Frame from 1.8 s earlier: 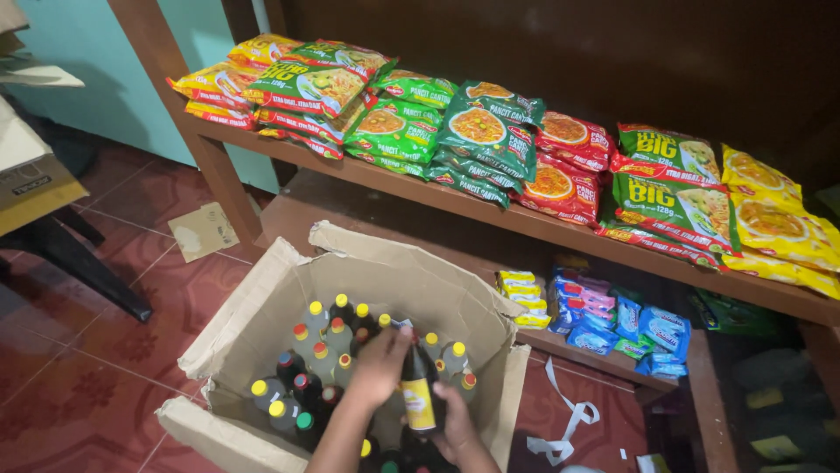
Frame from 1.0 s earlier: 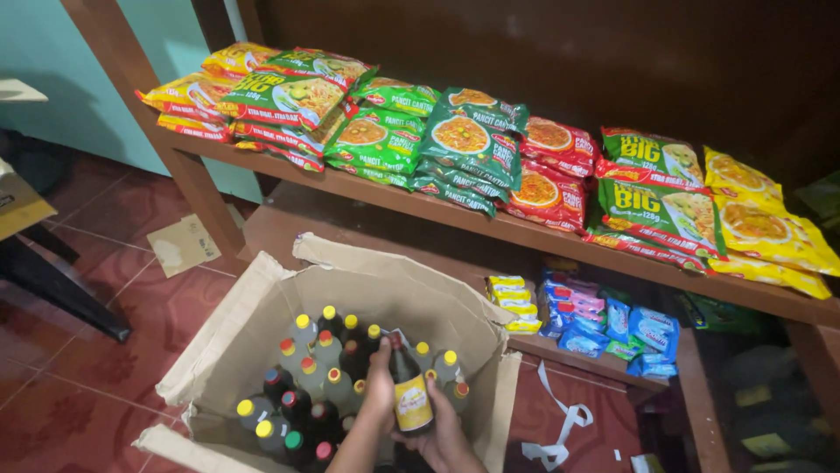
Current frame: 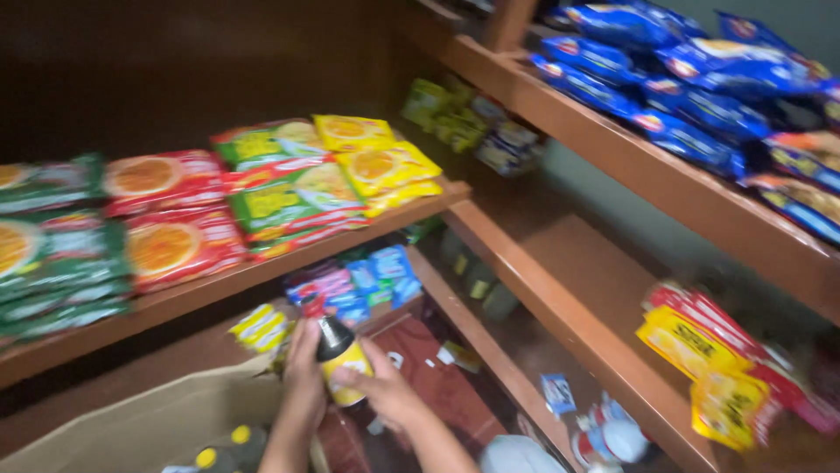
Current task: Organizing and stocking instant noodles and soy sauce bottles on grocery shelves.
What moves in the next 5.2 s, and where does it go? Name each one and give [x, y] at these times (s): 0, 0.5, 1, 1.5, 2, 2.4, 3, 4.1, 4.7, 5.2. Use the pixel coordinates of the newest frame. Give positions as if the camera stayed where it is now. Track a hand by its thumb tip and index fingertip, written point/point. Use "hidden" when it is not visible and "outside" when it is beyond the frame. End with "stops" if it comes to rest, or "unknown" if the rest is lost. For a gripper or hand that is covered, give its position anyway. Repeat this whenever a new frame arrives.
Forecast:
dark soy sauce bottle with yellow label and red cap: [340, 357] [543, 350] outside outside outside outside outside outside outside outside
left hand: [303, 324]/[324, 316] [507, 310]/[531, 304] outside outside outside outside outside outside outside outside
right hand: [338, 372]/[341, 336] [529, 372]/[527, 344] outside outside outside outside outside outside outside outside

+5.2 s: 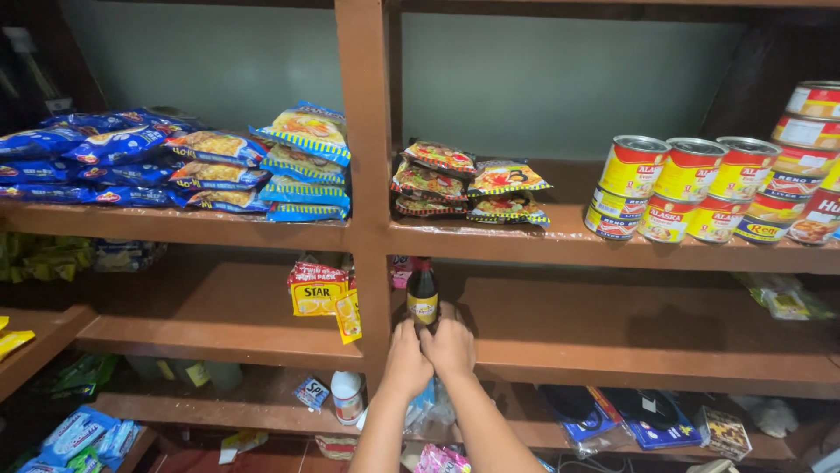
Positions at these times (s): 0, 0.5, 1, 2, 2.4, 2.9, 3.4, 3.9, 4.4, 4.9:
left hand: [426, 341]/[414, 316] [425, 343]/[411, 316] [410, 388]/[411, 351] outside outside outside outside outside outside outside
right hand: [422, 328]/[440, 304] [418, 327]/[438, 302] [417, 360]/[427, 336] outside outside outside outside outside outside outside

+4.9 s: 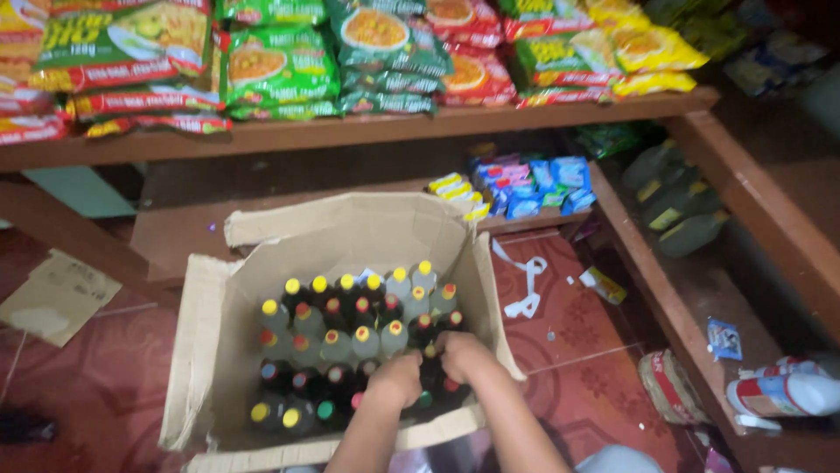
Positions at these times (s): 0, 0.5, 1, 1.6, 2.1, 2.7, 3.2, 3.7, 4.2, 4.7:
dark soy sauce bottle with yellow label and red cap: hidden hidden hidden [435, 329] [437, 316] [517, 322] outside outside outside outside
left hand: [411, 380]/[417, 364] [403, 349]/[403, 324] [401, 353]/[398, 330] [439, 365]/[432, 314] [443, 339]/[437, 297] [488, 303]/[512, 324] [839, 399]/outside outside outside outside
right hand: [451, 357]/[438, 349] [426, 363]/[418, 346] [434, 354]/[422, 342] [435, 291]/[453, 288] [450, 273]/[445, 280] [556, 309]/[508, 304] outside outside outside outside

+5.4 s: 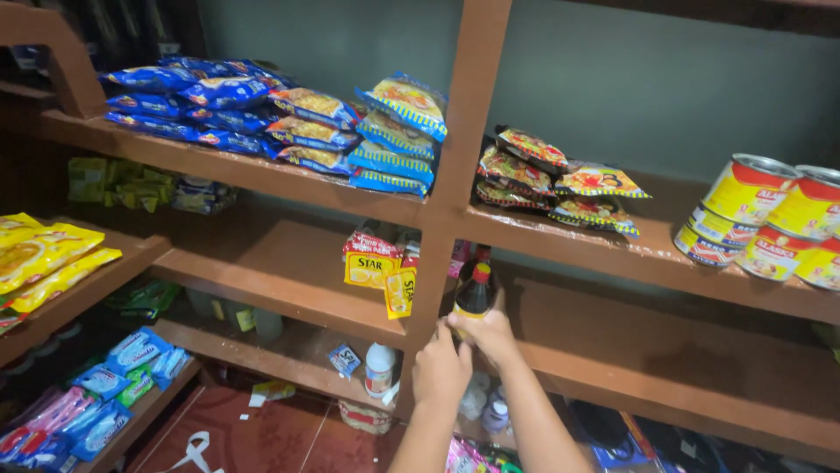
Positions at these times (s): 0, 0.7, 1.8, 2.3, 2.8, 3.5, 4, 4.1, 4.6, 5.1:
left hand: [467, 345]/[444, 322] [480, 367]/[450, 328] [486, 395]/[451, 333] [481, 406]/[463, 338] [484, 407]/[465, 341] [481, 404]/[464, 338] [486, 384]/[463, 331] [489, 386]/[463, 333] [482, 397]/[470, 342] [480, 392]/[469, 339]
right hand: [451, 320]/[462, 303] [450, 325]/[457, 319] [455, 333]/[478, 294] [471, 332]/[488, 307] [470, 329]/[485, 307] [467, 326]/[485, 307] [469, 325]/[489, 306] [467, 324]/[486, 310] [470, 317]/[490, 301] [471, 323]/[489, 311]

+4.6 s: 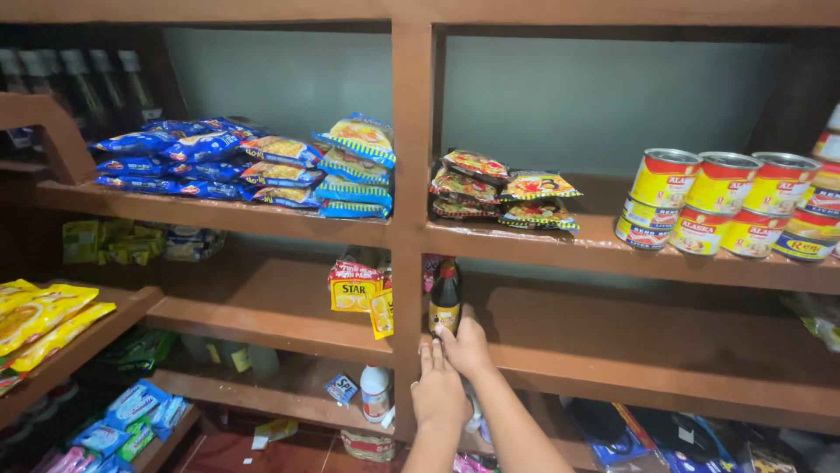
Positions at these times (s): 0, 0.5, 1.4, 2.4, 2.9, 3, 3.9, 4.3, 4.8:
left hand: [457, 398]/[440, 349] [454, 393]/[439, 345] [454, 408]/[439, 339] [456, 408]/[444, 339] [427, 417]/[426, 369] [387, 423]/[398, 389] outside outside outside
right hand: [438, 326]/[456, 309] [441, 331]/[456, 319] [445, 329]/[461, 305] [450, 327]/[465, 312] [447, 334]/[460, 324] [426, 358]/[443, 342] outside outside outside

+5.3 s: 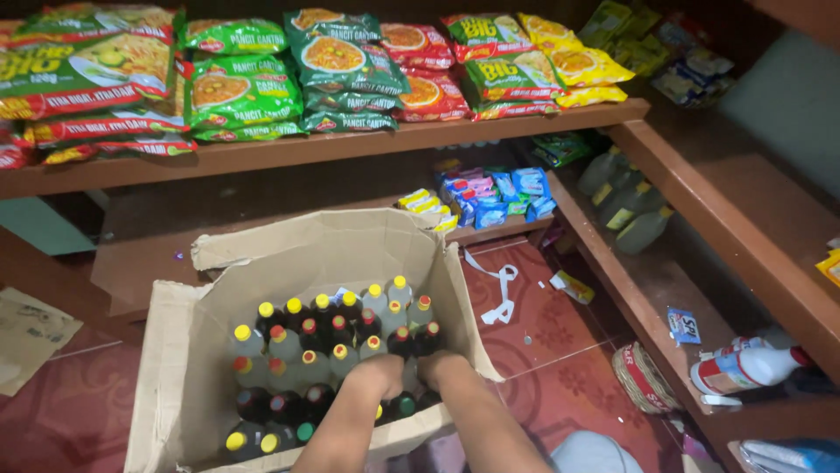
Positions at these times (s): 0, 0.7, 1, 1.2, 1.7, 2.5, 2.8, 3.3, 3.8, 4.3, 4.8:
dark soy sauce bottle with yellow label and red cap: hidden [405, 348] [427, 348] [443, 348] [439, 324] [434, 325] [430, 325] [430, 324] [461, 318] [768, 373] outside
left hand: [388, 388]/[394, 380] [395, 313]/[392, 321] [416, 319]/[439, 344] [435, 328]/[448, 335] [414, 310]/[432, 302] [406, 311]/[434, 307] [399, 308]/[433, 305] [401, 311]/[432, 308] [428, 308]/[459, 305] [746, 359]/[739, 341] outside
right hand: [427, 384]/[430, 361] [414, 348]/[442, 335] [441, 319]/[450, 291] [463, 291]/[449, 283] [462, 305]/[422, 311] [463, 303]/[420, 309] [460, 301]/[418, 309] [461, 303]/[419, 310] [491, 301]/[451, 312] [795, 390]/[796, 355] outside

